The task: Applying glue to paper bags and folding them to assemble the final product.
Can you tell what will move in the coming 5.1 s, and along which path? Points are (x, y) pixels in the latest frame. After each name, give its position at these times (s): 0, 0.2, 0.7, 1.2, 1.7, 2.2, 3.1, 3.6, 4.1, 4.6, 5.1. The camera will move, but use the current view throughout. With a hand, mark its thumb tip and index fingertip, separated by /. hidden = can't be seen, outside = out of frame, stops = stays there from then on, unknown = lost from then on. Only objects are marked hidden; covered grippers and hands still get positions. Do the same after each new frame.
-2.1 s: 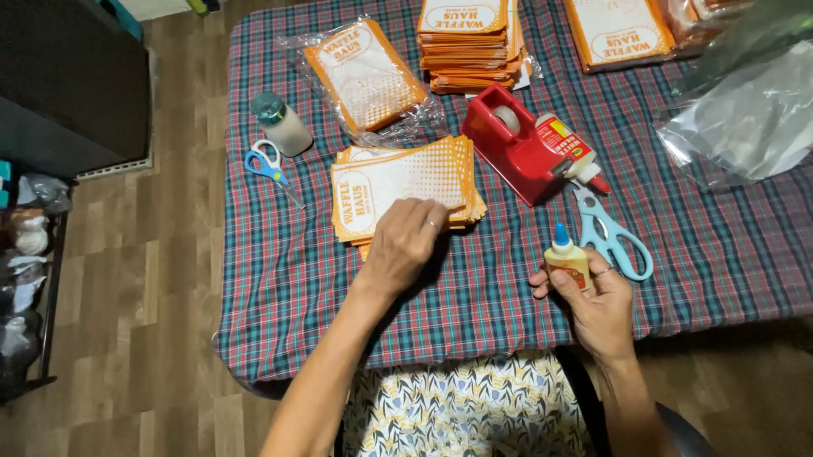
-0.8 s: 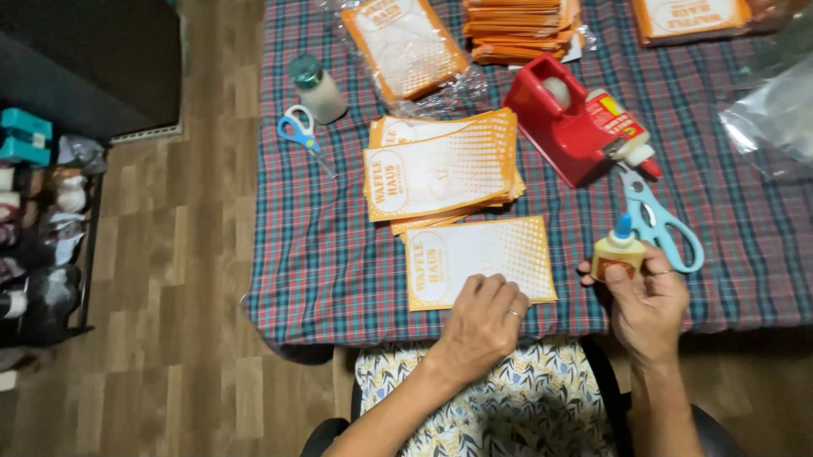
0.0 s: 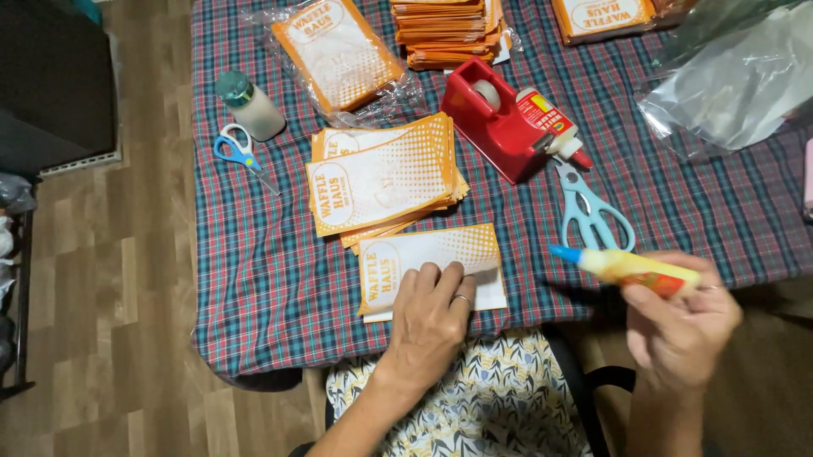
yellow glue bottle with blue tip: (631, 270) (676, 271) (587, 251) (548, 223) (521, 206) (517, 210) (517, 204) (513, 218) (513, 223) (523, 249) (482, 276)
orange and white Waffle Haus paper bag: (431, 270) (427, 269) (426, 262) (419, 252) (418, 241) stops
left hand: (459, 275)/(465, 277) (454, 280)/(457, 272) (446, 303)/(460, 283) (461, 262)/(444, 225) (460, 260)/(447, 220) (460, 263)/(448, 219) (458, 264)/(446, 218) (458, 265)/(447, 219) (456, 263)/(445, 218) (455, 265)/(446, 219) (433, 233)/(447, 224)
right hand: (629, 287)/(651, 269) (707, 288)/(697, 260) (597, 254)/(609, 234) (556, 224)/(570, 206) (519, 207)/(532, 189) (518, 212)/(530, 194) (525, 208)/(546, 184) (516, 219)/(531, 202) (514, 226)/(524, 208) (525, 253)/(534, 234) (481, 280)/(493, 258)

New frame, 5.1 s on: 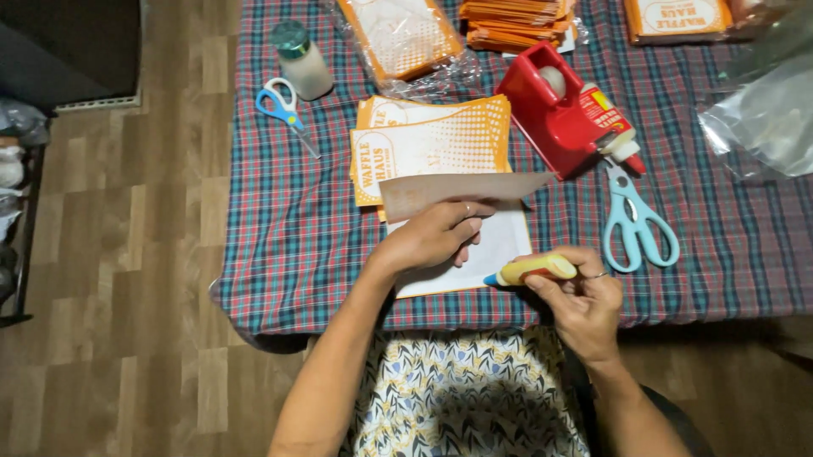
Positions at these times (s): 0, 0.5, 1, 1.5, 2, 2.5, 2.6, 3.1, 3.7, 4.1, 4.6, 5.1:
yellow glue bottle with blue tip: (533, 269) (440, 284) (612, 273) (595, 261) (607, 268) stops
orange and white Waffle Haus paper bag: (459, 231) (463, 229) (466, 249) (464, 247) (457, 249) (462, 251) (462, 252) (453, 271) (460, 260) (441, 266) (376, 254) (290, 251)
left hand: (475, 220)/(487, 213) (474, 210)/(491, 211) (468, 320)/(471, 317) (423, 296)/(441, 282) (418, 298)/(437, 281) (436, 299)/(425, 291) (465, 286)/(467, 306) (457, 314)/(394, 239) (447, 337)/(435, 272) (475, 338)/(443, 249) (350, 299)/(357, 298) (197, 287)/(193, 292)
right hand: (520, 274)/(537, 254) (430, 291)/(440, 272) (609, 255)/(614, 231) (588, 264)/(600, 233) (529, 292)/(517, 273) (513, 277)/(510, 205) (513, 280)/(510, 207) (507, 306)/(499, 227) (523, 332)/(521, 326) (498, 267)/(519, 232) (525, 300)/(521, 264) (692, 348)/(692, 342)

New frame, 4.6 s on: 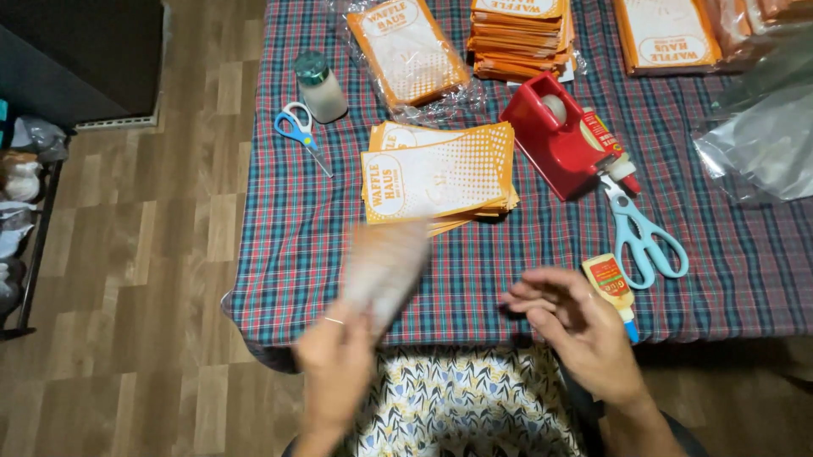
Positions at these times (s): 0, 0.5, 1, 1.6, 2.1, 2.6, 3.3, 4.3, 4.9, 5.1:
orange and white Waffle Haus paper bag: (385, 270) (302, 267) stops
orange and white Waffle Haus paper bag: (437, 175) (437, 175) (437, 175) (437, 175) (437, 175) (436, 177) (462, 269) (469, 278) stops
left hand: (360, 314)/(367, 313) (209, 301)/(204, 307) (223, 293)/(229, 304) (160, 267)/(188, 272) (162, 266)/(187, 275) (440, 227)/(437, 188) (444, 296)/(455, 314) (505, 319)/(492, 297) (524, 328)/(501, 299) (522, 320)/(503, 292)
right hand: (531, 315)/(526, 280) (697, 369)/(697, 362) (628, 283)/(611, 284) (573, 282)/(569, 288) (576, 331)/(582, 338) (632, 369)/(624, 337) (582, 306)/(580, 286) (555, 296)/(544, 270) (547, 300)/(539, 277) (546, 303)/(537, 279)

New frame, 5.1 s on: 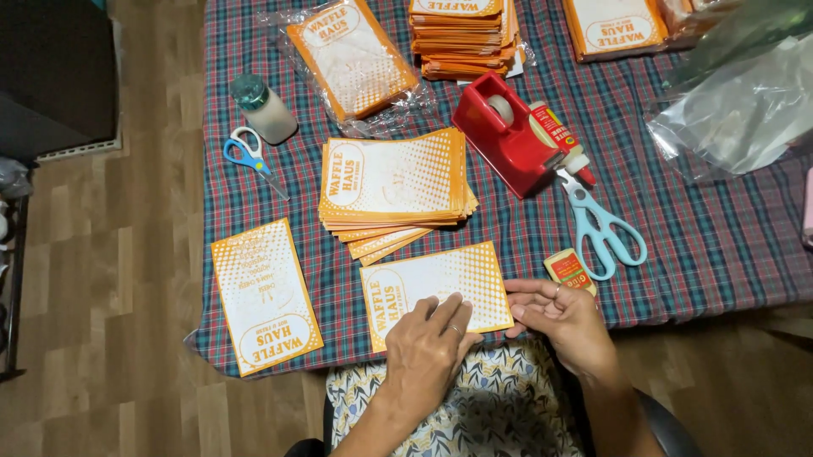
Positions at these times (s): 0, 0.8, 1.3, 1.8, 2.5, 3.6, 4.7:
left hand: (487, 333)/(466, 307) (509, 354)/(481, 343) (502, 364)/(499, 331) (484, 307)/(471, 280) (489, 297)/(488, 259) (506, 346)/(487, 257) (508, 313)/(490, 255)
right hand: (512, 311)/(502, 286) (489, 311)/(519, 301) (488, 306)/(494, 301) (563, 290)/(588, 247) (507, 336)/(510, 315) (511, 331)/(510, 324) (522, 356)/(533, 304)

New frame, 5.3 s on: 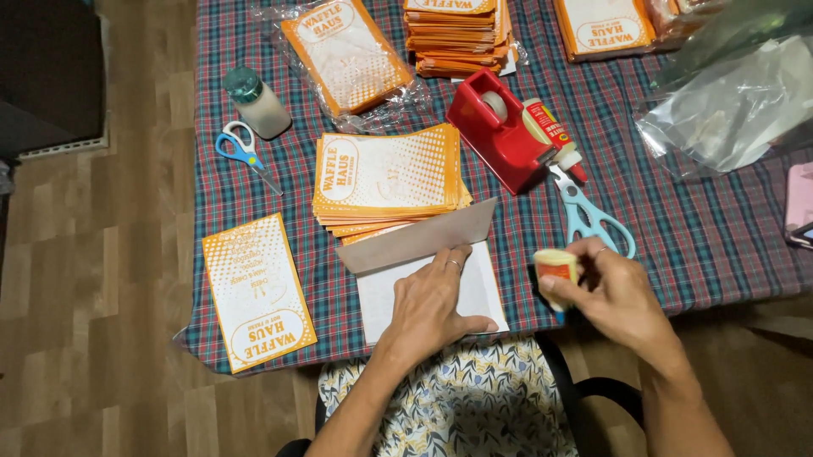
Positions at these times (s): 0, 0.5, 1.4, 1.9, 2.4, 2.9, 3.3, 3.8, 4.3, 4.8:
yellow glue bottle with blue tip: (556, 278) (530, 255) (518, 228) (549, 304) (547, 300) (454, 328) (405, 336) (561, 278) (555, 281) (555, 281)
orange and white Waffle Haus paper bag: (426, 274) (424, 267) (426, 281) (426, 291) (429, 284) (424, 268) (425, 258) (427, 294) (421, 298) (421, 298)
left hand: (489, 333)/(470, 248) (486, 328)/(459, 246) (476, 347)/(457, 253) (485, 344)/(455, 263) (473, 321)/(443, 300) (449, 272)/(466, 261) (448, 271)/(463, 258) (440, 361)/(430, 366) (399, 346)/(416, 334) (405, 348)/(419, 337)
right hand: (547, 289)/(565, 264) (531, 261)/(541, 233) (520, 232)/(532, 211) (550, 315)/(553, 286) (547, 307)/(557, 279) (460, 334)/(467, 305) (419, 342)/(427, 307) (556, 259)/(565, 239) (501, 337)/(483, 320) (494, 337)/(484, 321)

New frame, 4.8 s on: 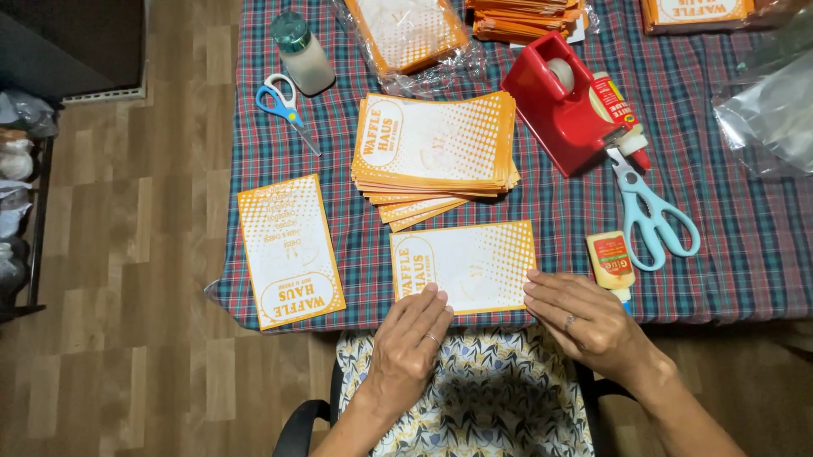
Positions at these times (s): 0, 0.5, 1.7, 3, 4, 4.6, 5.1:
orange and white Waffle Haus paper bag: (464, 269) (464, 271) (495, 269) (495, 272) (281, 242) stops
orange and white Waffle Haus paper bag: (433, 140) (433, 140) (433, 140) (429, 141) (458, 234) (465, 263) (460, 233)
left hand: (437, 319)/(454, 309) (445, 330)/(446, 318) (504, 322)/(476, 235) (514, 325)/(516, 266) (383, 244)/(373, 224) (493, 271)/(498, 256) (509, 264)/(496, 215)
right hand: (532, 318)/(524, 300) (517, 305)/(519, 226) (489, 177)/(475, 156) (466, 181)/(469, 123) (527, 252)/(512, 256) (559, 233)/(561, 204) (601, 268)/(637, 244)

